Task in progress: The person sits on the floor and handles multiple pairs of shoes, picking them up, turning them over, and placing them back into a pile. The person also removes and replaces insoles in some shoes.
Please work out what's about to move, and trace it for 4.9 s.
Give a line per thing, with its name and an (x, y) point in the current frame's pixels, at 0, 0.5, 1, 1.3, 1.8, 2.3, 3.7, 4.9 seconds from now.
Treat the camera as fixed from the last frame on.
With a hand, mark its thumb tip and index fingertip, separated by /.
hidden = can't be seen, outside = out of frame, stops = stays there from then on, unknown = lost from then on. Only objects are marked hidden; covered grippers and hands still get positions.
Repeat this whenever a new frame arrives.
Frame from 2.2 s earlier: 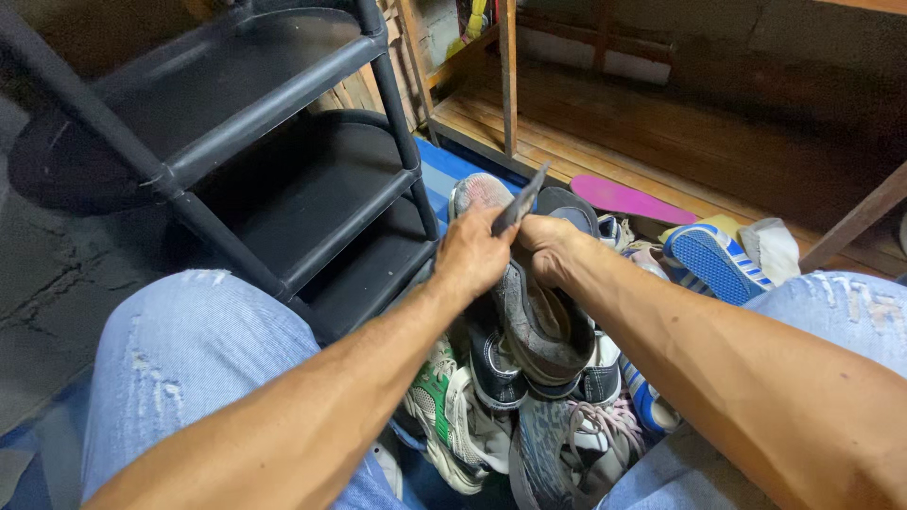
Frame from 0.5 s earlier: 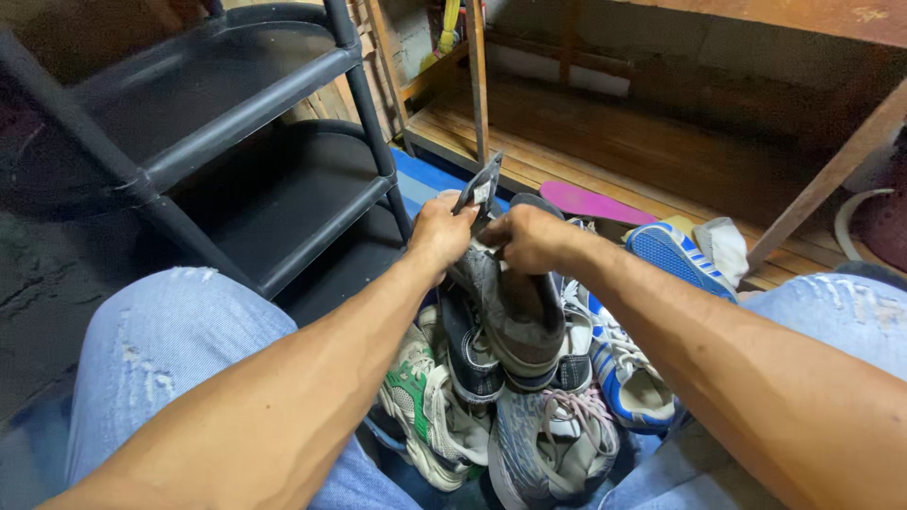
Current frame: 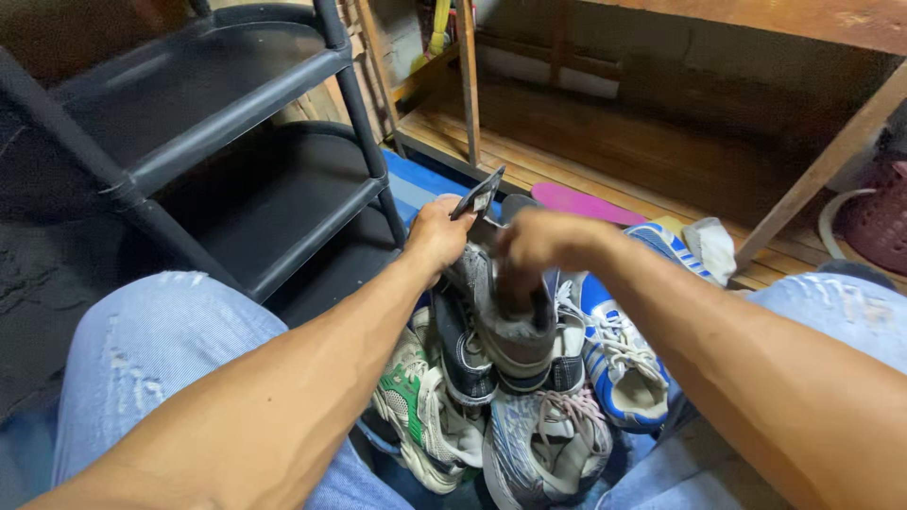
gray knit sneaker with pink marks: (506, 297) (505, 290) (502, 287) (468, 239) (518, 157) (630, 216) (654, 244) (766, 311)
left hand: (475, 212)/(474, 212) (467, 211)/(458, 210) (489, 298)/(491, 292) (472, 286)/(468, 274) (459, 197)/(450, 182) (498, 304)/(479, 313) (667, 278)/(658, 275) (799, 310)/(776, 332)
right hand: (513, 268)/(492, 263) (508, 241)/(538, 223) (500, 234)/(507, 254) (489, 216)/(491, 238) (565, 138)/(566, 152) (671, 177)/(679, 179) (753, 240)/(751, 236) outside

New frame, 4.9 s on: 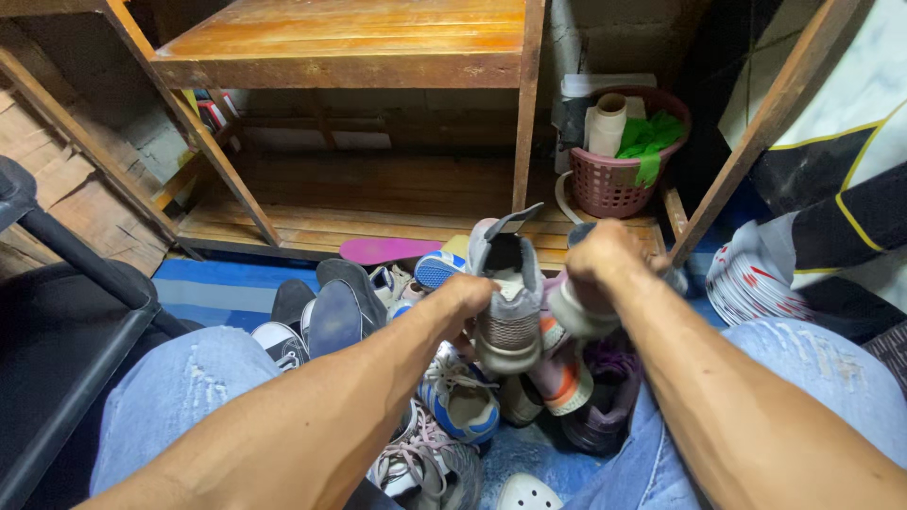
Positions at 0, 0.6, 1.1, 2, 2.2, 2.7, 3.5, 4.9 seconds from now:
gray knit sneaker with pink marks: (506, 290) (497, 312) (473, 266) stops
gray knit sneaker with pink marks: (588, 297) (391, 226) (268, 272) (211, 376) (208, 379) (194, 378) (237, 383) (216, 355)
pink insole with olive underside: (388, 251) (388, 251) (388, 251) (388, 251) (388, 251) (388, 251) (388, 251) (337, 197)
left hand: (503, 289)/(504, 309) (462, 304)/(469, 304) (231, 254)/(283, 271) (194, 373)/(216, 371) (196, 374)/(217, 374) (190, 380)/(202, 375) (200, 381)/(222, 378) (193, 339)/(217, 338)
right hand: (573, 262)/(591, 248) (376, 181)/(388, 163) (228, 317)/(223, 304) (226, 354)/(245, 328) (224, 372)/(250, 333) (225, 314)/(243, 290) (305, 253)/(323, 277) (351, 188)/(350, 190)

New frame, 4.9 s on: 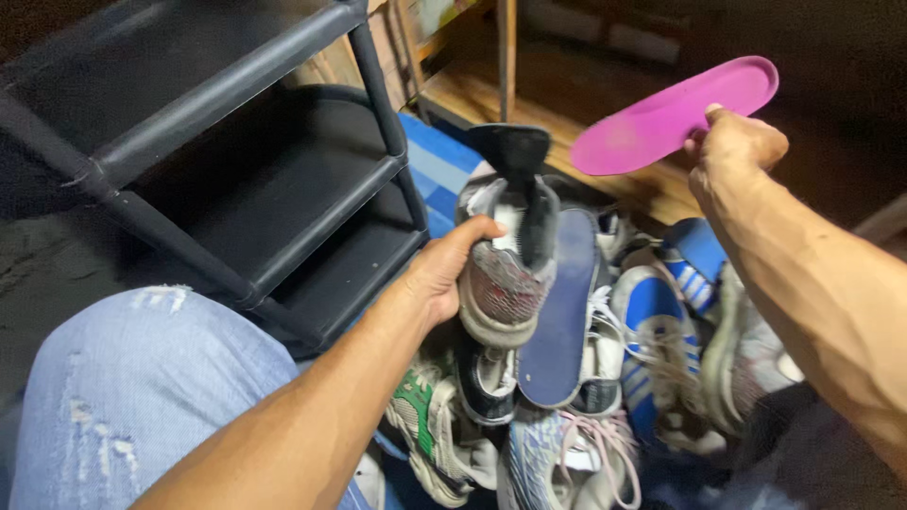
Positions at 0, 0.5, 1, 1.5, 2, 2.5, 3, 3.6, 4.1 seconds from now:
gray knit sneaker with pink marks: (507, 255) (504, 297) (498, 290) (459, 273) (448, 273) (485, 282) (483, 283) (462, 256) (466, 267)
pink insole with olive underside: (675, 116) (654, 281) (653, 357) hidden hidden (575, 413) (588, 490) hidden hidden
left hand: (499, 227)/(510, 235) (502, 270)/(520, 281) (496, 255)/(504, 259) (446, 235)/(445, 232) (444, 241)/(424, 222) (473, 236)/(484, 243) (475, 241)/(479, 237) (447, 238)/(411, 206) (454, 249)/(411, 203)
right hand: (710, 112)/(706, 115) (695, 236)/(695, 243) (602, 307)/(645, 232) (610, 185)/(582, 228) (530, 226)/(523, 264) (490, 240)/(542, 257) (487, 239)/(529, 262) (513, 254)/(518, 263) (541, 295)/(543, 272)

